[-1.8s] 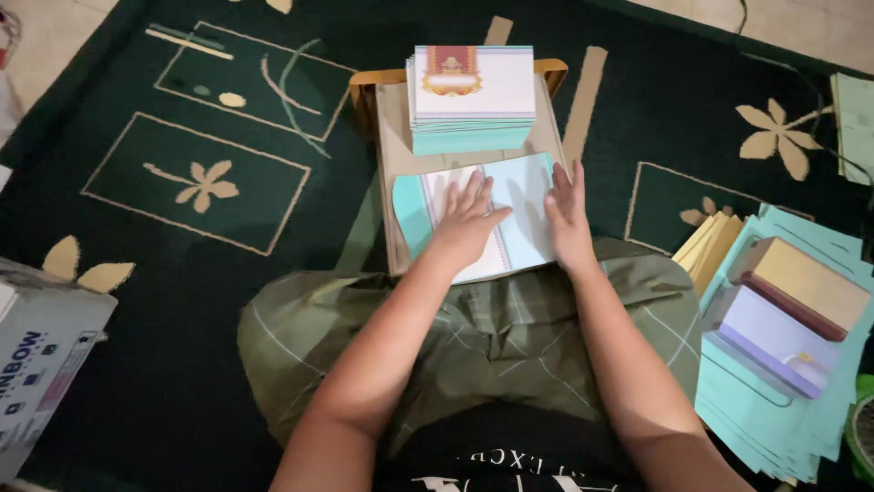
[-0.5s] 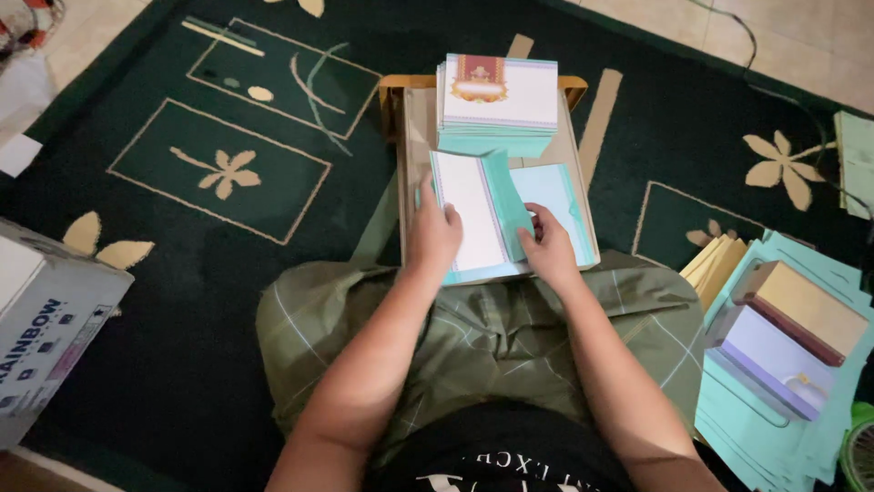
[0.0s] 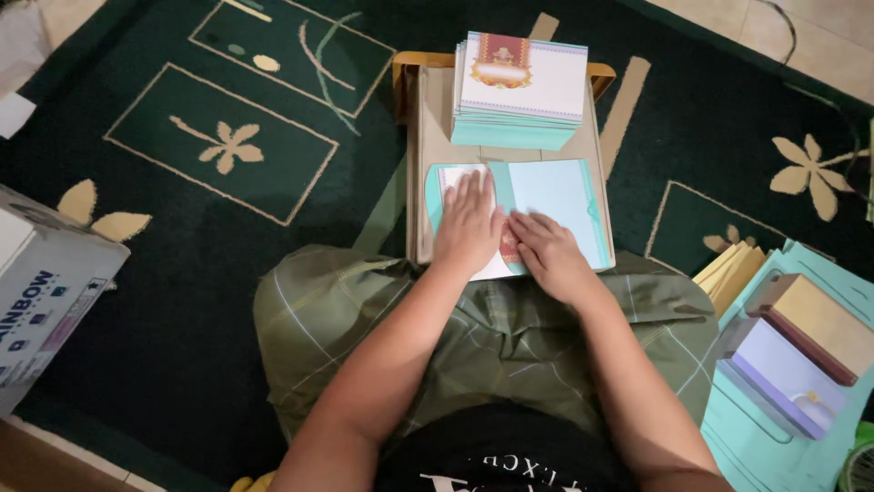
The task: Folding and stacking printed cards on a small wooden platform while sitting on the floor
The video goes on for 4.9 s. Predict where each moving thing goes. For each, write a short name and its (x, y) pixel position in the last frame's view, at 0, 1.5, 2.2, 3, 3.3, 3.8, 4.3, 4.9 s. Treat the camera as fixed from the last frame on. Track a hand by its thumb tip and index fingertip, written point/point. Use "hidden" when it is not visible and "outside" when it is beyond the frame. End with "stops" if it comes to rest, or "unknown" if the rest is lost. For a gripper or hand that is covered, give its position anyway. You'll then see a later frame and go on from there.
white and turquoise printed card: (485, 223) (483, 221) (474, 221) (522, 194) (543, 132) (522, 75) stops
white and turquoise printed card: hidden hidden hidden (515, 234) (515, 234) (510, 212) (513, 213) (496, 210)
pile of unfolded turquoise cards: (553, 209) (553, 209) (553, 209) (553, 209) (553, 209) (509, 214) (520, 215) (479, 226)
left hand: (501, 208)/(489, 175) (503, 221)/(516, 178) (498, 221)/(486, 182) (491, 211)/(511, 200) (467, 171)/(450, 143) (534, 254)/(529, 217) (539, 276)/(536, 219) (525, 195)/(535, 209)
right hand: (521, 247)/(509, 221) (534, 240)/(517, 243) (511, 258)/(503, 220) (557, 230)/(572, 193) (588, 142)/(593, 132) (577, 146)/(597, 115) (590, 236)/(606, 224) (570, 238)/(530, 227)

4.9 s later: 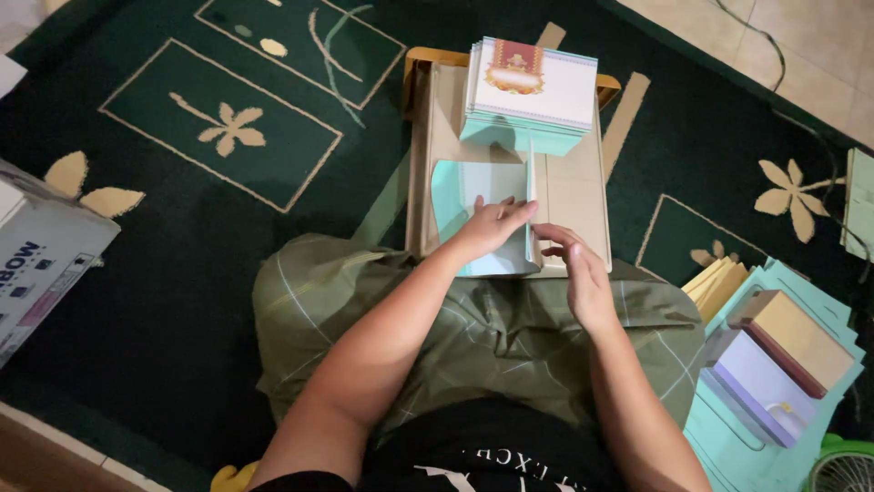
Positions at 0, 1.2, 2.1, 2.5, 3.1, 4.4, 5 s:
white and turquoise printed card: (508, 212) (491, 218) (509, 241) (515, 198) (476, 224) (497, 220) (475, 219)
pile of unfolded turquoise cards: (492, 225) (551, 209) stops
left hand: (535, 199)/(541, 215) (499, 213)/(498, 182) (519, 222)/(529, 210) (473, 185)/(466, 167) (482, 214)/(485, 180) (502, 221)/(509, 219) (492, 211)/(479, 176)
right hand: (578, 243)/(538, 230) (515, 223)/(516, 187) (558, 247)/(558, 248) (541, 225)/(553, 206) (514, 243)/(501, 212) (565, 221)/(546, 211) (508, 235)/(495, 207)

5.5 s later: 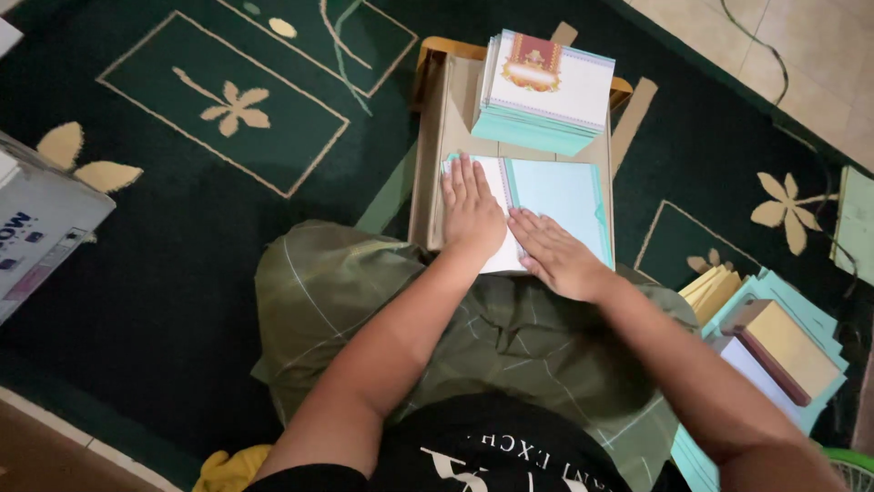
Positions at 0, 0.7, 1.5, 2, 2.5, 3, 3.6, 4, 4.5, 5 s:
white and turquoise printed card: (485, 215) (488, 215) (584, 92) (553, 78) stops
white and turquoise printed card: hidden hidden (535, 206) (531, 210) (538, 211) (526, 206) (518, 205) (498, 214) stops
pile of unfolded turquoise cards: (553, 202) (553, 202) (544, 199) (531, 200) (569, 211) (550, 199) (623, 191) stops
left hand: (492, 202)/(476, 164) (483, 281)/(497, 220) (498, 178)/(480, 144) (536, 276)/(551, 222) (554, 276)/(561, 226) (546, 200)/(542, 208) (511, 204)/(491, 153) (511, 208)/(508, 176) (509, 207)/(505, 174) (506, 200)/(497, 170)
right hand: (522, 261)/(509, 224) (548, 210)/(548, 184) (637, 101)/(652, 77) (620, 148)/(633, 135) (609, 243)/(619, 222) (535, 271)/(546, 225) (544, 251)/(537, 232) (530, 218)/(526, 186) (529, 245)/(528, 210) (518, 251)/(533, 215)

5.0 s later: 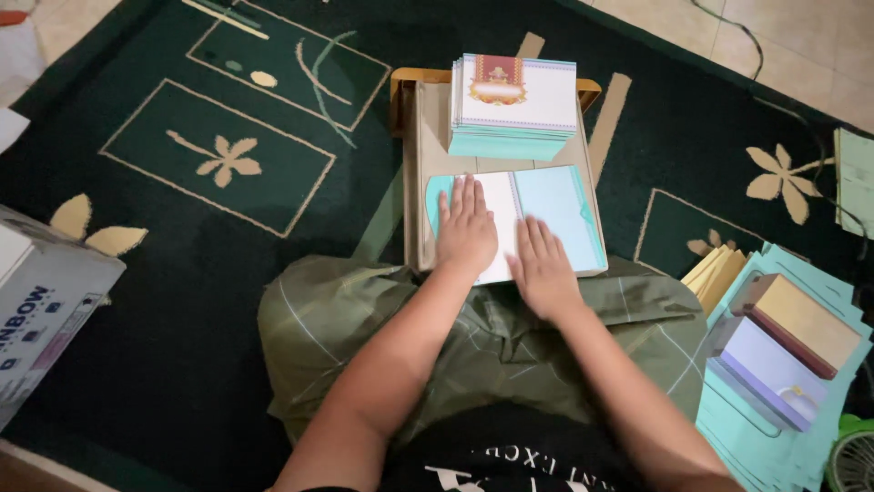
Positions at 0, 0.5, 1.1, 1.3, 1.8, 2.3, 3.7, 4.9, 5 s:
white and turquoise printed card: (485, 227) (488, 227) (519, 195) (507, 204) (472, 224) (482, 226) (477, 229) (478, 226) (484, 212)
left hand: (490, 213)/(479, 185) (490, 211)/(481, 182) (487, 193)/(489, 187) (474, 203)/(463, 182) (491, 230)/(485, 192) (487, 227)/(477, 191) (500, 221)/(508, 191) (478, 279)/(474, 264) (475, 260)/(472, 257)
right hand: (509, 261)/(520, 223) (519, 244)/(532, 232) (568, 223)/(609, 189) (534, 237)/(543, 215) (515, 254)/(503, 233) (490, 206)/(488, 173) (521, 236)/(516, 226) (554, 227)/(524, 216) (593, 217)/(541, 209)

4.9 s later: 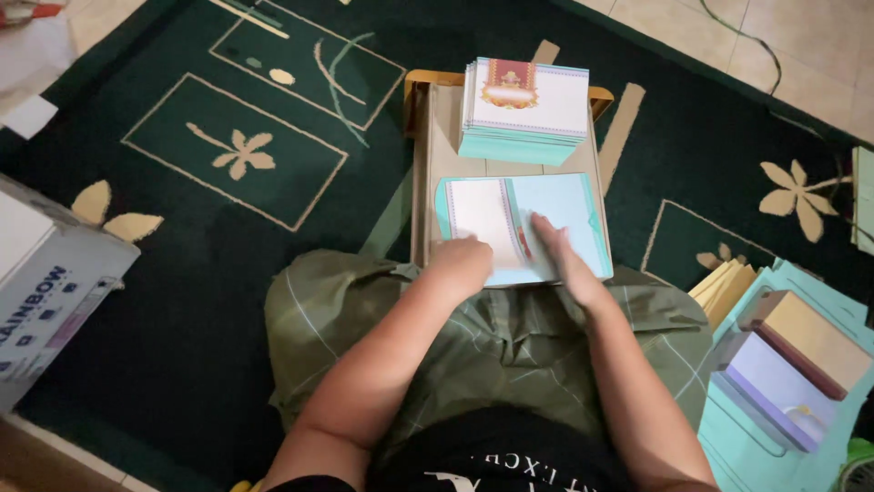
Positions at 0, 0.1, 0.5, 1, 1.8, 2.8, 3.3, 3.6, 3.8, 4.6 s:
white and turquoise printed card: (485, 224) (491, 211) (543, 147) (531, 92) stops
white and turquoise printed card: hidden hidden (519, 231) (514, 214) (520, 220) (510, 212) (522, 208) (500, 217) (491, 222) (497, 226)
pile of unfolded turquoise cards: (549, 219) (549, 219) (549, 219) (516, 219) (521, 225) (489, 225) (496, 235) (558, 213) stops
left hand: (484, 278)/(480, 263) (481, 258)/(478, 255) (483, 172)/(464, 150) (538, 243)/(539, 207) (547, 277)/(536, 221) (517, 207)/(522, 212) (522, 212)/(523, 191) (492, 218)/(487, 165) (501, 219)/(499, 188) (500, 217)/(495, 184)
right hand: (561, 227)/(532, 217) (600, 219)/(549, 210) (585, 179)/(587, 174) (577, 114)/(582, 109) (598, 233)/(592, 231) (564, 235)/(535, 234) (575, 238)/(567, 215) (538, 255)/(532, 229) (532, 251)/(515, 219) (512, 204)/(511, 172)

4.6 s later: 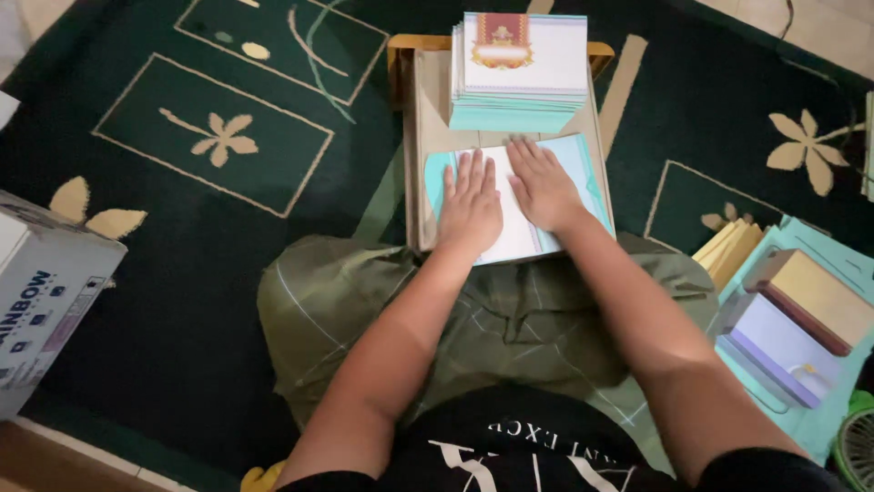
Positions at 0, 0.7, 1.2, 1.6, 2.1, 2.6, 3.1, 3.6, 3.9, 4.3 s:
white and turquoise printed card: (494, 205) (500, 203) (525, 195) (493, 211) (488, 213) (488, 215) (489, 213) (494, 208) (483, 212) (475, 213)
left hand: (497, 194)/(491, 159) (511, 253)/(545, 194) (483, 161)/(483, 157) (490, 196)/(491, 168) (485, 200)/(479, 170) (487, 202)/(477, 172) (483, 201)/(480, 173) (500, 209)/(520, 209) (506, 200)/(514, 195) (494, 197)/(479, 160)
right hand: (510, 180)/(507, 145) (578, 206)/(600, 170) (582, 209)/(573, 193) (530, 226)/(531, 201) (506, 194)/(492, 160) (517, 230)/(507, 196) (523, 229)/(515, 192) (562, 194)/(544, 183) (559, 203)/(526, 209) (510, 220)/(502, 189)

